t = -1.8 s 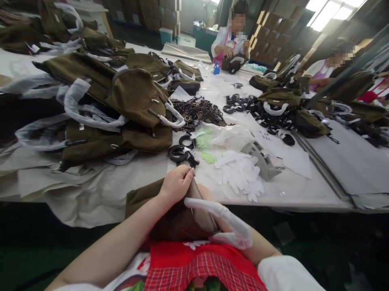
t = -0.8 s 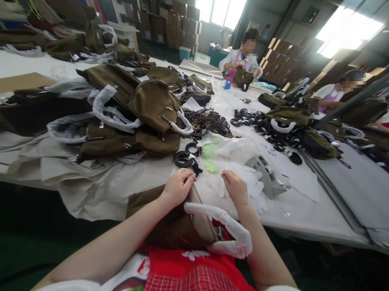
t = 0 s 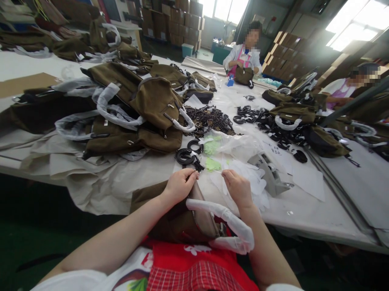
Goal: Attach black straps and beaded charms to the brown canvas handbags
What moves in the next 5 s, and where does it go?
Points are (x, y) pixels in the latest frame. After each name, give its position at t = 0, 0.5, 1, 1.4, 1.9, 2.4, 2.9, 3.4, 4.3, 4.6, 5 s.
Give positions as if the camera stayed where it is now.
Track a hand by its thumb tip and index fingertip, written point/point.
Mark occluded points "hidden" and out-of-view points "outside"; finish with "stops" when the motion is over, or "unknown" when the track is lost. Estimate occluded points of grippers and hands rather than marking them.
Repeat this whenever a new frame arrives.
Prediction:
brown canvas handbag with white-wrapped handles: (179, 213) (179, 214) (179, 216) (173, 219) (168, 223) (174, 217) (171, 219) stops
left hand: (197, 173)/(198, 180) (192, 174)/(193, 182) (192, 173)/(193, 181) (184, 173)/(190, 182) (182, 173)/(188, 184) (182, 175)/(185, 180) (181, 174)/(187, 179) (180, 172)/(187, 179) (182, 174)/(187, 178) (177, 171)/(183, 175) (178, 172)/(182, 177)
right hand: (225, 176)/(223, 176) (229, 174)/(227, 174) (214, 172)/(211, 163) (196, 177)/(197, 185) (189, 181)/(194, 191) (187, 181)/(190, 186) (187, 181)/(189, 188) (187, 180)/(191, 189) (185, 177)/(189, 185) (187, 177)/(185, 182) (185, 175)/(182, 170)

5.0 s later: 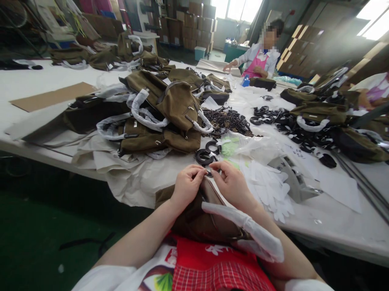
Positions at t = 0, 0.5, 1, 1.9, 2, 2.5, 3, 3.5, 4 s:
brown canvas handbag with white-wrapped handles: (201, 214) (199, 216) (198, 214) (209, 215) (209, 215) (207, 214) (201, 215) (210, 215) (221, 213)
coiled black strap: (208, 159) (208, 159) (208, 159) (209, 161) (208, 160) (211, 166) (195, 165) (209, 160) (222, 164)
left hand: (205, 170)/(208, 175) (208, 172)/(209, 178) (196, 165)/(198, 172) (219, 169)/(222, 170) (218, 168)/(221, 170) (211, 158)/(209, 157) (193, 151)/(196, 152) (217, 169)/(213, 163) (219, 191)/(237, 185)
right hand: (212, 173)/(209, 169) (212, 173)/(208, 174) (205, 178)/(202, 175) (219, 196)/(219, 201) (221, 193)/(220, 198) (226, 184)/(225, 192) (225, 184)/(224, 191) (230, 180)/(227, 184) (240, 175)/(237, 179)

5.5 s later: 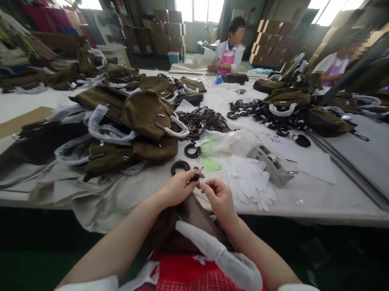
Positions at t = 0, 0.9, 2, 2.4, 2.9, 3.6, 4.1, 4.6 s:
brown canvas handbag with white-wrapped handles: (188, 226) (182, 235) (178, 228) (179, 231) (178, 228) (175, 232) (176, 231) (186, 229)
coiled black strap: (193, 179) (191, 183) (185, 184) (189, 193) (189, 195) (190, 194) (191, 193) (195, 190)
left hand: (198, 183)/(205, 181) (192, 183)/(199, 185) (183, 180)/(189, 185) (188, 189)/(192, 192) (189, 192)/(189, 195) (189, 198)/(191, 203) (190, 199)/(190, 206) (193, 197)/(193, 200)
right hand: (203, 185)/(203, 190) (194, 190)/(194, 195) (197, 195)/(198, 191) (203, 188)/(198, 181) (196, 193)/(195, 191) (196, 200)/(194, 184) (196, 200)/(191, 187) (204, 192)/(202, 181)

